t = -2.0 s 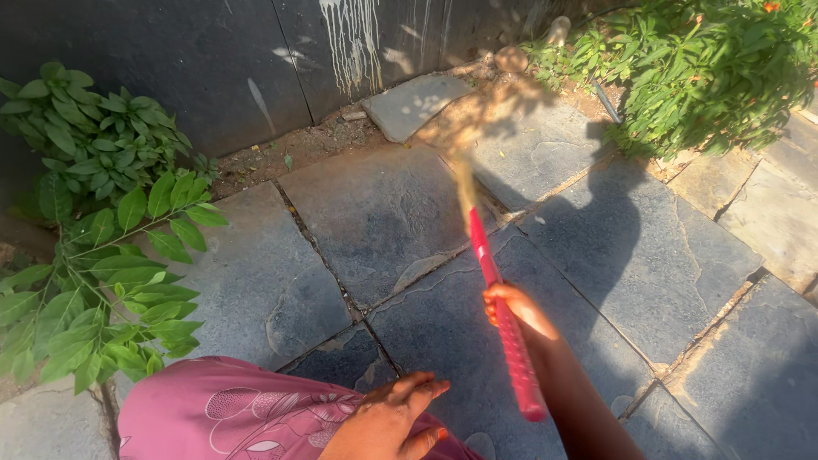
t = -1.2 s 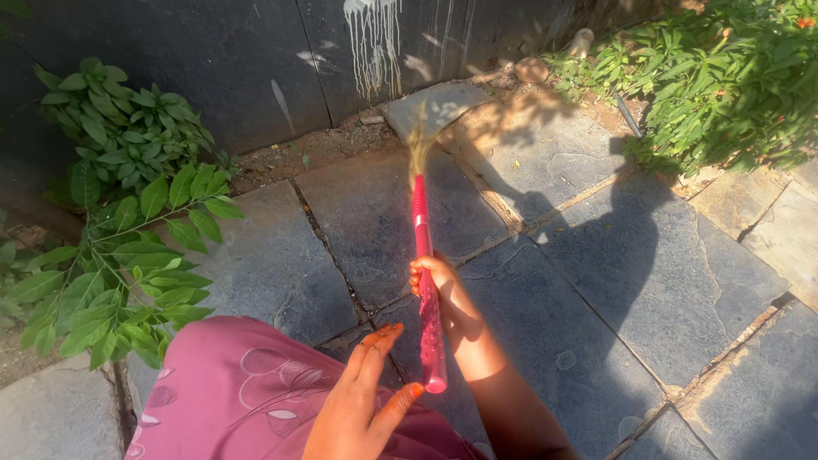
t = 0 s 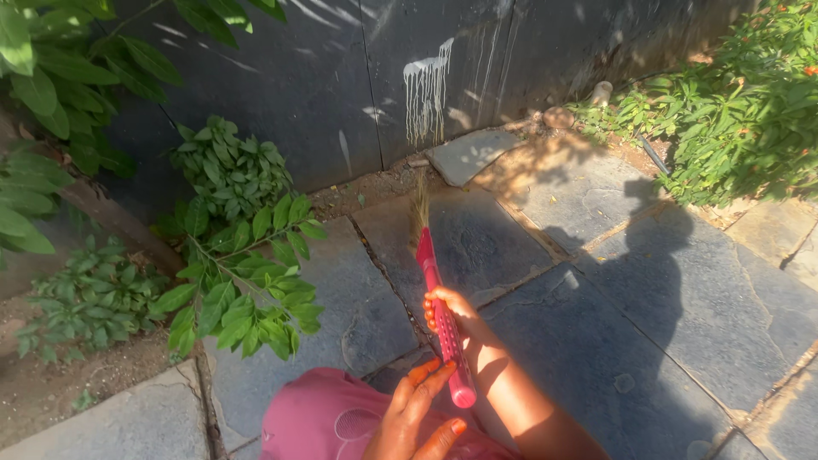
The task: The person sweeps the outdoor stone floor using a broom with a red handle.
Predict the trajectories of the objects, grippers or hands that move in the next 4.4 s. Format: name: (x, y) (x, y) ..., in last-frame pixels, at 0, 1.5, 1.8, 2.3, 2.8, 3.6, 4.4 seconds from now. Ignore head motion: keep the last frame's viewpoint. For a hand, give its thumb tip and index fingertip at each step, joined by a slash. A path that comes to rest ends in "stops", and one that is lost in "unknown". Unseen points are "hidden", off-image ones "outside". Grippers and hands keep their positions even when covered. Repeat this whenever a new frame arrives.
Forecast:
straw broom with red handle: (431, 275) (431, 276) (421, 259) (360, 276) (362, 266) (355, 265) (401, 260)
left hand: (462, 427)/(449, 369) (478, 374)/(464, 362) (478, 369)/(459, 351) (413, 314)/(393, 293) (444, 318)/(426, 297) (441, 336)/(422, 320) (433, 335)/(410, 316)
right hand: (430, 293)/(429, 302) (424, 295)/(426, 302) (408, 273)/(408, 282) (360, 264)/(360, 275) (379, 278)/(380, 292) (366, 282)/(367, 293) (391, 279)/(393, 278)

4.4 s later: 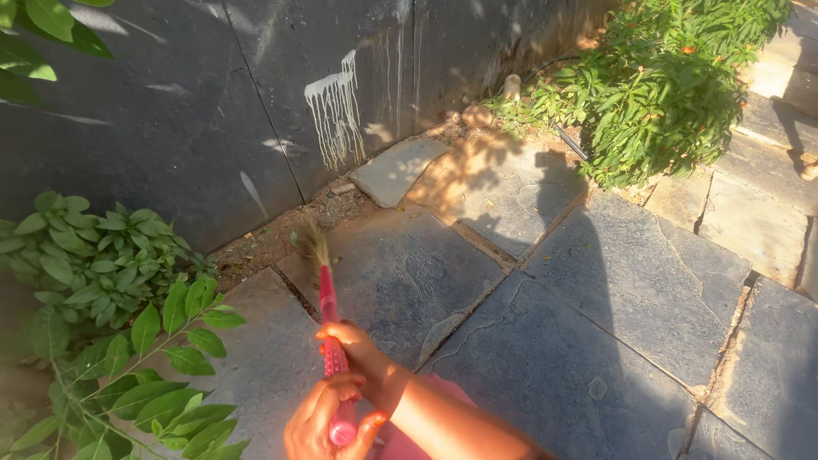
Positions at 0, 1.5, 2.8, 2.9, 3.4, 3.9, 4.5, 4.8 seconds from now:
straw broom with red handle: (330, 316) (341, 295) (424, 293) (421, 301) (464, 301) (445, 315) (501, 299) (510, 339)
left hand: (387, 413)/(355, 394) (381, 380)/(362, 377) (440, 397)/(426, 392) (454, 402)/(437, 398) (466, 392)/(456, 392) (476, 397)/(458, 393) (500, 424)/(481, 412) (494, 421)/(484, 423)
right hand: (323, 335)/(325, 331) (331, 322)/(333, 310) (401, 326)/(400, 322) (407, 338)/(403, 340) (434, 334)/(437, 325) (429, 337)/(430, 339) (469, 328)/(474, 320) (465, 354)/(468, 358)

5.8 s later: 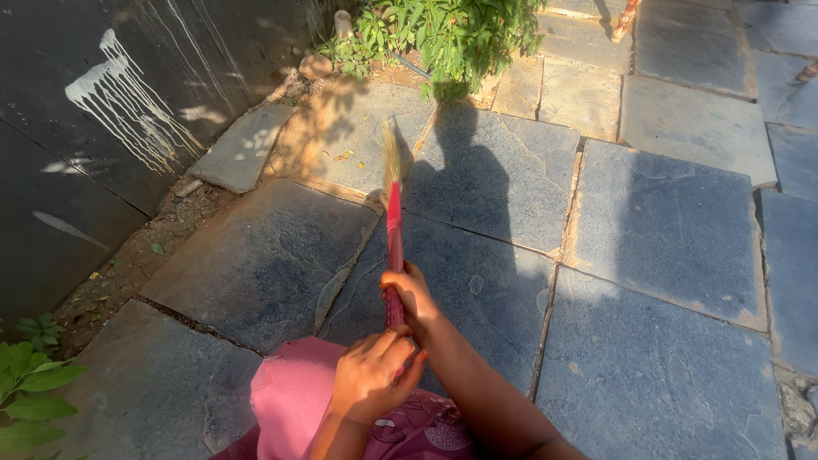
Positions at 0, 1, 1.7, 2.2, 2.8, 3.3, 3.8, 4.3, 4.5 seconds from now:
straw broom with red handle: (395, 236) (440, 228) (482, 233) (507, 259) (497, 232) (517, 263) (474, 213) (433, 217) (433, 200)
left hand: (419, 354)/(406, 353) (460, 387)/(455, 375) (465, 352)/(451, 350) (486, 354)/(477, 337) (492, 341)/(473, 318) (474, 337)/(464, 329) (464, 308)/(461, 305) (469, 309)/(450, 286) (474, 322)/(440, 281)
right hand: (383, 278)/(384, 264) (429, 276)/(430, 265) (451, 278)/(459, 271) (473, 305)/(487, 292) (469, 277)/(493, 259) (464, 306)/(492, 296) (446, 276)/(478, 252) (437, 272)/(449, 240) (438, 269)/(452, 241)

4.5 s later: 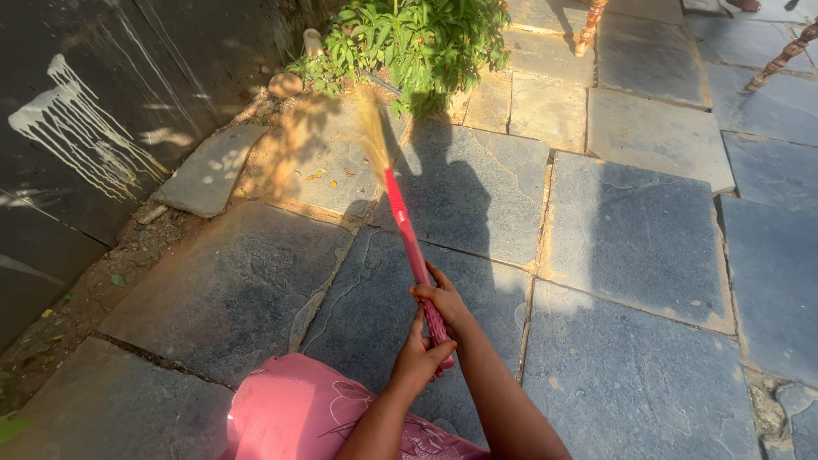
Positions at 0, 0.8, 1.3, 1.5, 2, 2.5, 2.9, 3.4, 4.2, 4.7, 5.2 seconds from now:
straw broom with red handle: (404, 225) (419, 217) (409, 225) (407, 230) (419, 235) (414, 222) (413, 225) (395, 247) (402, 254) (387, 276) (351, 269)
left hand: (451, 343)/(416, 304) (443, 337)/(423, 313) (439, 345)/(426, 334) (438, 346)/(423, 337) (442, 345)/(428, 339) (443, 345)/(431, 337) (444, 344)/(429, 337) (425, 329)/(414, 346) (418, 313)/(425, 332) (411, 311)/(417, 330) (398, 310)/(403, 313)
right hand: (413, 292)/(425, 264) (422, 287)/(436, 261) (429, 285)/(433, 253) (414, 318)/(428, 289) (427, 319)/(439, 286) (423, 309)/(437, 274) (422, 307)/(434, 272) (405, 327)/(419, 294) (424, 310)/(423, 288) (404, 349)/(400, 327) (396, 361)/(389, 322)

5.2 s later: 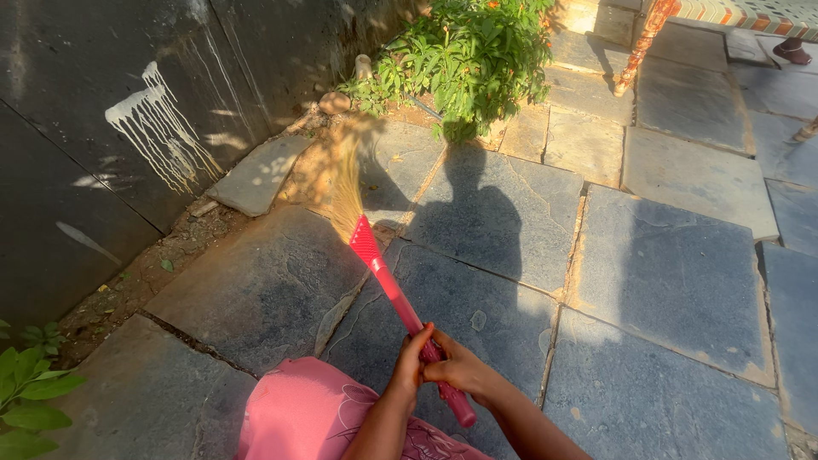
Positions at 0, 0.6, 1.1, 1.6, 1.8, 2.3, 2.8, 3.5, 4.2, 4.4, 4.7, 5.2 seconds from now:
straw broom with red handle: (386, 281) (390, 294) (379, 258) (408, 261) (405, 247) (392, 263) (399, 258) (380, 250) (395, 242) (377, 259) (381, 272) (379, 289)
left hand: (428, 326)/(431, 330) (430, 318)/(443, 334) (421, 306)/(433, 303) (424, 301)/(442, 292) (426, 300)/(444, 289) (423, 301)/(423, 297) (422, 304)/(429, 294) (403, 303)/(418, 287) (395, 299)/(420, 292) (391, 308)/(418, 303) (390, 314)/(412, 308) (387, 325)/(398, 326)
right hand: (423, 373)/(418, 336) (430, 335)/(424, 322) (428, 325)/(418, 302) (433, 317)/(436, 293) (434, 316)/(434, 291) (433, 316)/(427, 294) (426, 322)/(420, 298) (413, 317)/(412, 286) (403, 315)/(416, 286) (401, 323)/(409, 297) (399, 333)/(405, 310) (392, 346)/(396, 324)

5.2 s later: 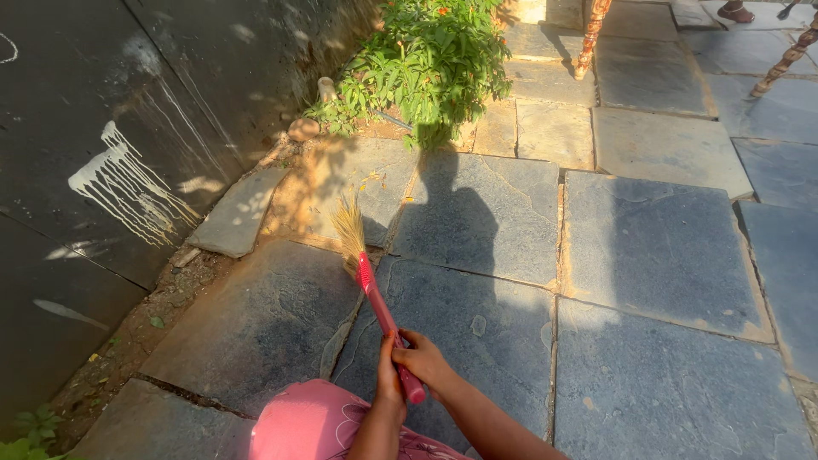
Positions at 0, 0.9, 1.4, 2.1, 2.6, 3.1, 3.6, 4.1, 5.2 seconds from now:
straw broom with red handle: (376, 299) (414, 290) (417, 288) (404, 279) (395, 280) (394, 276) (388, 271) (387, 278) (403, 277)
left hand: (387, 333)/(399, 332) (421, 328)/(435, 326) (421, 327)/(437, 326) (418, 333)/(433, 327) (409, 333)/(424, 327) (408, 331)/(419, 320) (405, 330)/(406, 308) (406, 331)/(411, 314) (433, 312)/(436, 308)
right hand: (393, 353)/(396, 330) (426, 349)/(432, 323) (424, 347)/(431, 322) (417, 350)/(425, 316) (408, 349)/(413, 317) (407, 348)/(415, 315) (404, 345)/(413, 308) (406, 347)/(403, 314) (440, 335)/(434, 315)

